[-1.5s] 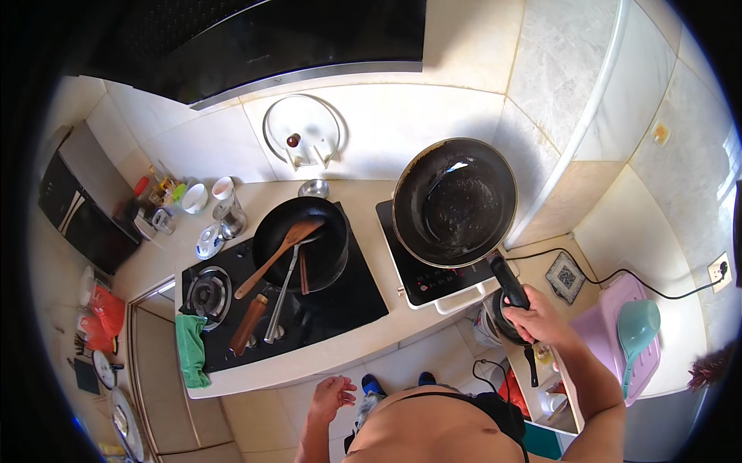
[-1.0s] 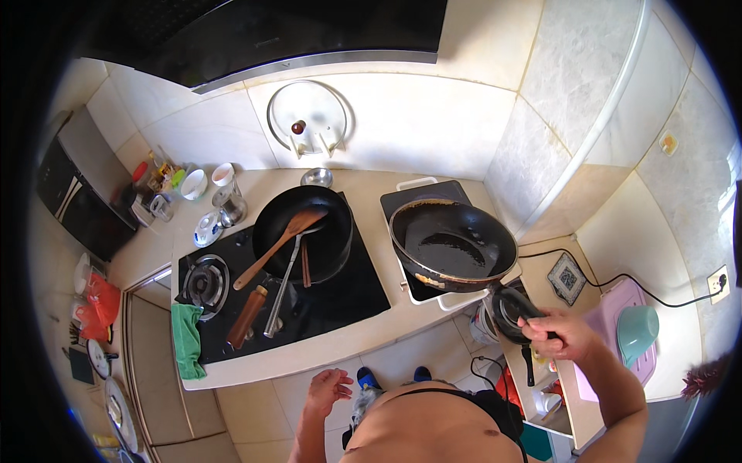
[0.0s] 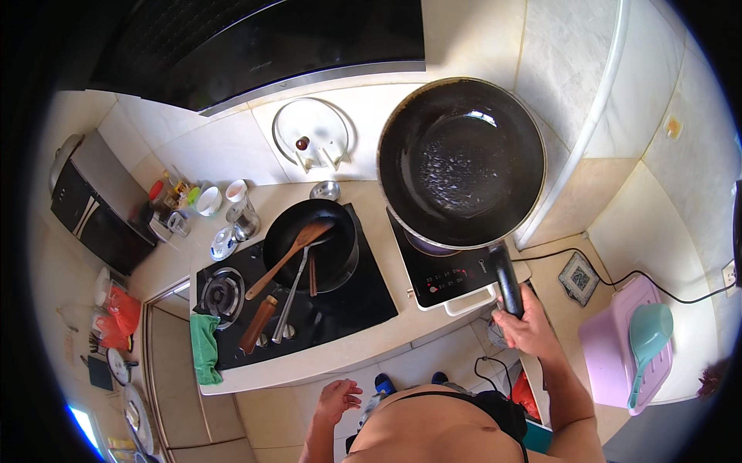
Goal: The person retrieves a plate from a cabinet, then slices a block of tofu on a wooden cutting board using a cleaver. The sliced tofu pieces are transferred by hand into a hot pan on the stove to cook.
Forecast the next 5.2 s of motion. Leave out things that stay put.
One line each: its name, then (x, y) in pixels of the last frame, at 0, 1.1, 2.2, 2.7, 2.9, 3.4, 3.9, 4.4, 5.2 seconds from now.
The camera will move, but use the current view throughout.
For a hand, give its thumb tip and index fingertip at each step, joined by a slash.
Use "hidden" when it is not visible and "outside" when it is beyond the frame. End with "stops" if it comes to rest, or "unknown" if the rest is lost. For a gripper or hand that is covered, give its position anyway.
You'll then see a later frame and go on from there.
black frying pan with worn rim: (460, 164) (453, 251) (447, 217) (445, 216) stops
left hand: (347, 381)/(354, 385) (351, 374)/(359, 379) (346, 380)/(353, 384) (345, 386)/(352, 391) (345, 389)/(352, 394) (350, 403)/(358, 406) (350, 421)/(359, 424) (313, 457)/(320, 457) outside
right hand: (495, 314)/(502, 300) (516, 366)/(510, 358) (481, 312)/(484, 309) (466, 309)/(472, 307) (462, 309)/(469, 307) (461, 303)/(467, 304) (462, 294)/(462, 305) (437, 358)/(435, 359) outside/(213, 462)

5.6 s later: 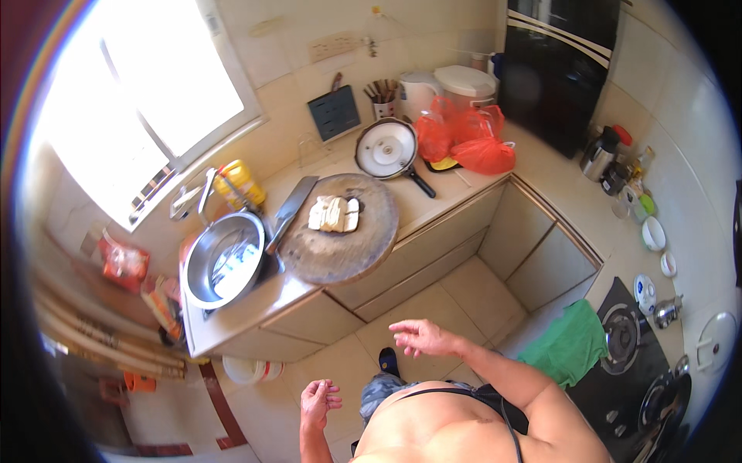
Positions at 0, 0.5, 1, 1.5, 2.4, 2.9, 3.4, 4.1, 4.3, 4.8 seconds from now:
pull-out dish rack drawer: (435, 245) (435, 245) (392, 274) (391, 277) (458, 277) stops
left hand: (323, 380)/(329, 383) (369, 302)/(372, 308) (354, 336)/(360, 339) (339, 337)/(346, 339) (407, 315)/(403, 321) (417, 292)/(415, 298) (429, 281)/(430, 283) (400, 305)/(401, 306) (401, 305)/(401, 305) (407, 257)/(404, 239)
right hand: (396, 338)/(390, 330) (436, 243)/(427, 250) (444, 239)/(428, 236) (449, 240)/(440, 241) (492, 281)/(487, 293) (494, 275)/(504, 277) (494, 271)/(509, 273) (497, 272)/(512, 274) (504, 261)/(520, 253) (480, 257)/(484, 251)

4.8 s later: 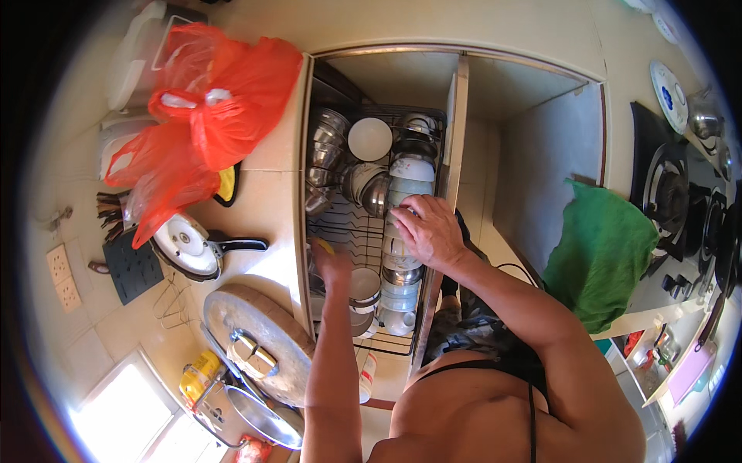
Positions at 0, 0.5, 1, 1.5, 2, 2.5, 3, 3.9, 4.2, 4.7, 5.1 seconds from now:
pull-out dish rack drawer: (394, 229) (394, 229) (383, 226) (354, 220) (318, 191) hidden hidden hidden hidden hidden hidden
left hand: (334, 246)/(310, 233) (325, 200)/(290, 193) (397, 280)/(370, 262) (382, 299)/(374, 285) (349, 267)/(344, 251) (316, 231)/(319, 224) (269, 261)/(278, 250) (246, 139)/(202, 111) (276, 118)/(228, 94) (275, 170)/(245, 152) (269, 175)/(252, 160)
right hand: (401, 224)/(398, 212) (400, 227)/(398, 218) (399, 224)/(402, 219) (336, 198)/(348, 198) unknown

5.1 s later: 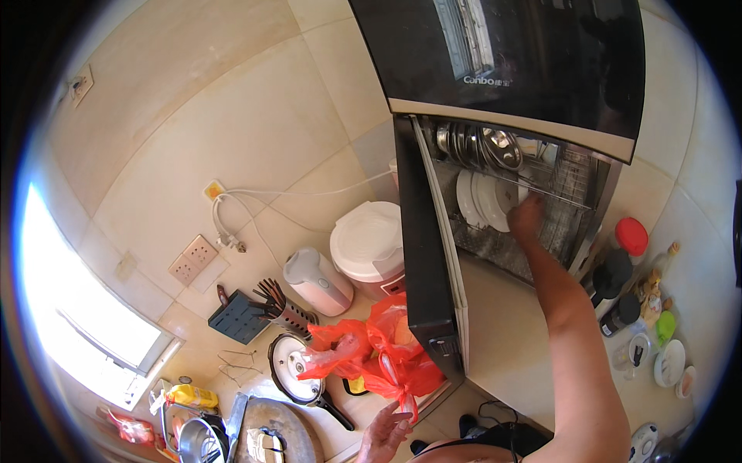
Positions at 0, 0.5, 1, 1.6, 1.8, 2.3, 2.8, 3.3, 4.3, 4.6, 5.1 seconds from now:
black lower sterilizer cabinet door: (429, 255) (429, 255) (429, 255) (458, 260) (474, 252) (466, 252) stops
white plate with pink flower: (517, 201) (535, 213) (527, 215) (559, 332) (570, 388) (420, 439) (370, 450) (414, 461) (374, 425) (365, 417) (360, 412)
pressure cooker lid: (297, 369) (297, 369) (297, 369) (297, 369) (297, 369) (297, 369) (297, 369) (298, 367) (284, 351) (275, 356) (275, 356)
left hand: (401, 424)/(394, 403) (419, 418)/(414, 396) (443, 409)/(421, 371) (466, 404)/(450, 360) (488, 401)/(488, 360) outside/(342, 452) outside (360, 417)/(351, 420) (338, 378)/(332, 382) (263, 436)/(267, 434) (256, 446)/(260, 449)
right hand: (518, 208)/(531, 194) (533, 219)/(542, 214) (533, 213)/(532, 214) (578, 347)/(575, 336) (589, 402)/(589, 393) (454, 443)/(454, 432) (397, 446)/(395, 444) outside/(437, 461) (398, 422)/(396, 426) (385, 411)/(388, 414) (378, 413)/(395, 407)

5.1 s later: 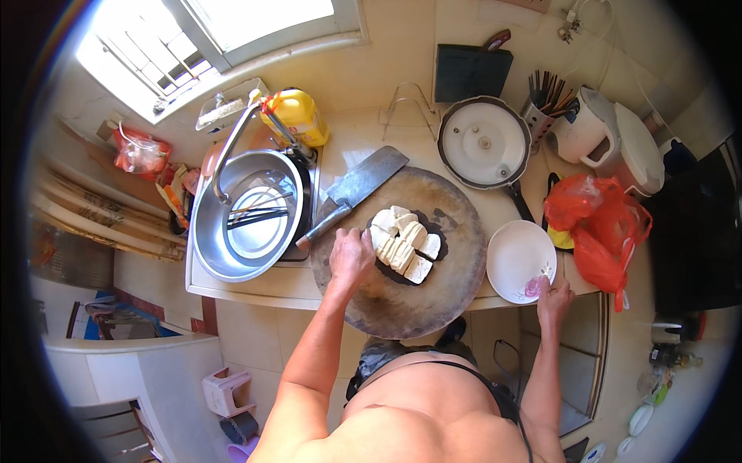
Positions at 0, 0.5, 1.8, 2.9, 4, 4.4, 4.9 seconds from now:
bunch of tofu slices: (401, 256) (402, 259) (406, 256) (524, 248) (531, 247) stops
left hand: (367, 232)/(360, 237) (384, 234)/(380, 239) (407, 262)/(400, 238) (520, 255)/(512, 229) (395, 204)/(385, 215) (405, 207)/(397, 208) (407, 213)/(400, 215)
right hand: (545, 276)/(552, 280) (426, 274)/(430, 269) (418, 255)/(415, 252) (535, 252)/(539, 250) (425, 244)/(436, 238) (398, 250)/(426, 213) (394, 250)/(416, 224)

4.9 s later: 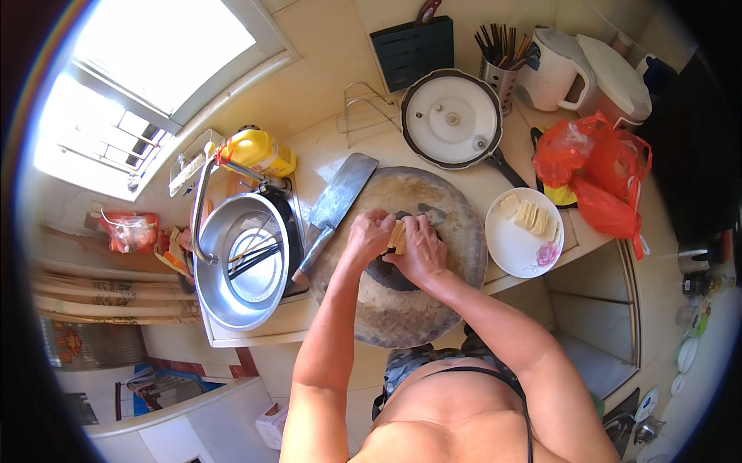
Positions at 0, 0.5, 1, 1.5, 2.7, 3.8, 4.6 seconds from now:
bunch of tofu slices: (397, 236) (394, 240) (483, 230) (520, 243) (539, 240) stops
open red plastic bag with tofu: (618, 156) (618, 156) (618, 156) (618, 156) (617, 159) (601, 170) (616, 159)
left hand: (392, 217)/(387, 220) (391, 219)/(385, 223) (480, 206)/(474, 208) (518, 235)/(509, 230) (535, 227)/(529, 216) (581, 167)/(577, 165) (599, 149)/(600, 150)
right hand: (390, 257)/(404, 225) (387, 253)/(395, 221) (467, 242)/(486, 210) (508, 267)/(523, 232) (618, 160)/(611, 149) (591, 171)/(593, 170) (614, 153)/(608, 150)

